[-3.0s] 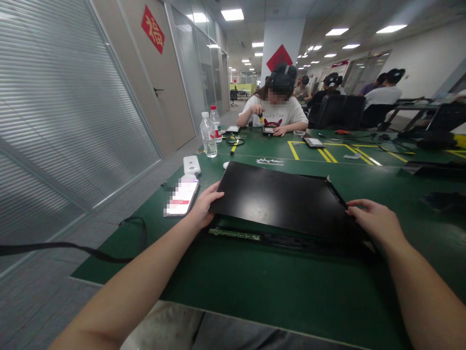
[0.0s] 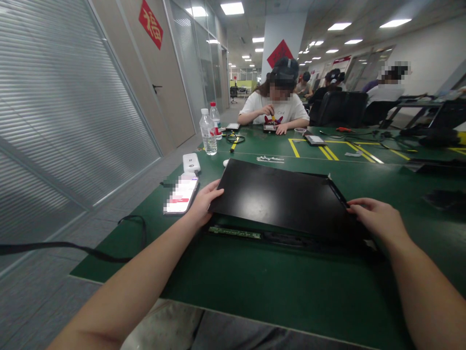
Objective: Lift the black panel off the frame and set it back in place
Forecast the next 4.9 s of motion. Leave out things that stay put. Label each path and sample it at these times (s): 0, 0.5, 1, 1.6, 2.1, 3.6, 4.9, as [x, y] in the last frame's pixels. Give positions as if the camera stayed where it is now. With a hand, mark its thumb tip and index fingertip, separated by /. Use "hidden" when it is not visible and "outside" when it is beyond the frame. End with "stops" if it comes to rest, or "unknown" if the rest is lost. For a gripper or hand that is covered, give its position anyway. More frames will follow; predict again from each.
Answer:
left hand: [227, 191]/[228, 180] [227, 192]/[229, 180] [227, 190]/[230, 181] [230, 195]/[230, 181] [229, 194]/[229, 183] [229, 204]/[225, 196] [224, 224]/[232, 209]

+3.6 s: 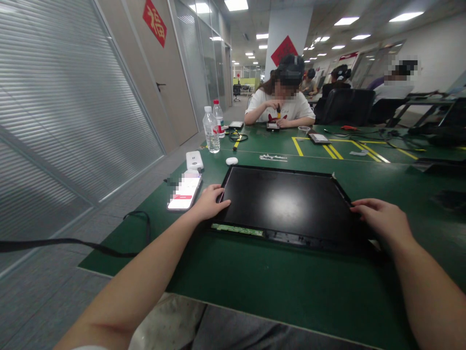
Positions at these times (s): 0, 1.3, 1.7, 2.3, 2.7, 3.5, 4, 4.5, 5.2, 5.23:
left hand: [231, 202]/[228, 193] [226, 222]/[235, 207] [228, 221]/[234, 205] [218, 196]/[226, 193] [219, 197]/[227, 193] [217, 195]/[221, 189] [217, 195]/[223, 192] [223, 189]/[223, 180] [228, 191]/[225, 181] [228, 191]/[226, 181]
right hand: [357, 207]/[353, 207] [355, 207]/[352, 207] [356, 206]/[352, 208] [355, 207]/[352, 208] [354, 206]/[351, 208] [359, 206]/[354, 206] [356, 214]/[346, 207] [359, 216]/[348, 208] stops

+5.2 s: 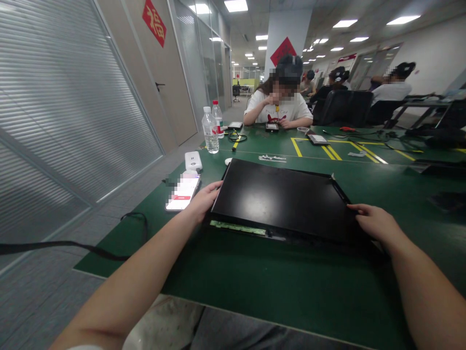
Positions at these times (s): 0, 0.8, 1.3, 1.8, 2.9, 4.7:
flat black panel: [282, 197] [282, 199] [282, 198] [282, 194] [301, 190] hidden
left hand: [227, 192]/[225, 182] [229, 195]/[231, 185] [228, 194]/[227, 184] [229, 189]/[229, 180] [225, 184]/[226, 178] [231, 205]/[233, 200]
right hand: [357, 218]/[346, 209] [358, 217]/[346, 209] [356, 218]/[345, 209] [354, 214]/[346, 207] [377, 201]/[374, 202] unknown

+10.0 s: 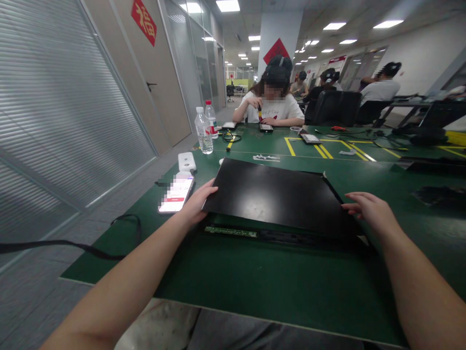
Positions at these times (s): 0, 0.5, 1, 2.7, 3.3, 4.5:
left hand: [220, 190]/[224, 176] [221, 189]/[223, 178] [220, 186]/[222, 179] [221, 188]/[223, 181] [219, 186]/[222, 179] [222, 199]/[218, 194]
right hand: [348, 196]/[344, 197] [347, 195]/[343, 199] [344, 198]/[342, 201] [343, 203]/[342, 207] stops

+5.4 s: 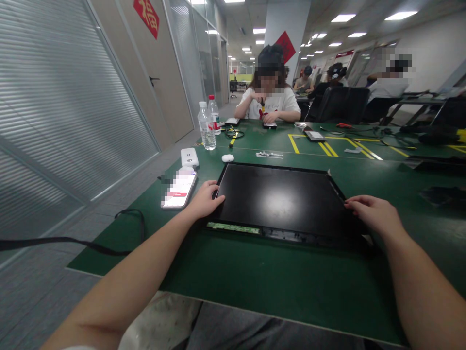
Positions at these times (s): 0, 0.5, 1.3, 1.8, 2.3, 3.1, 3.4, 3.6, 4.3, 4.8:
left hand: [225, 197]/[222, 193] [226, 198]/[223, 192] [226, 197]/[222, 192] [224, 198]/[221, 192] [225, 198]/[224, 186] [228, 221]/[234, 213] [227, 219]/[233, 213] [227, 219]/[233, 213] [218, 192]/[221, 188] [218, 193]/[223, 188]

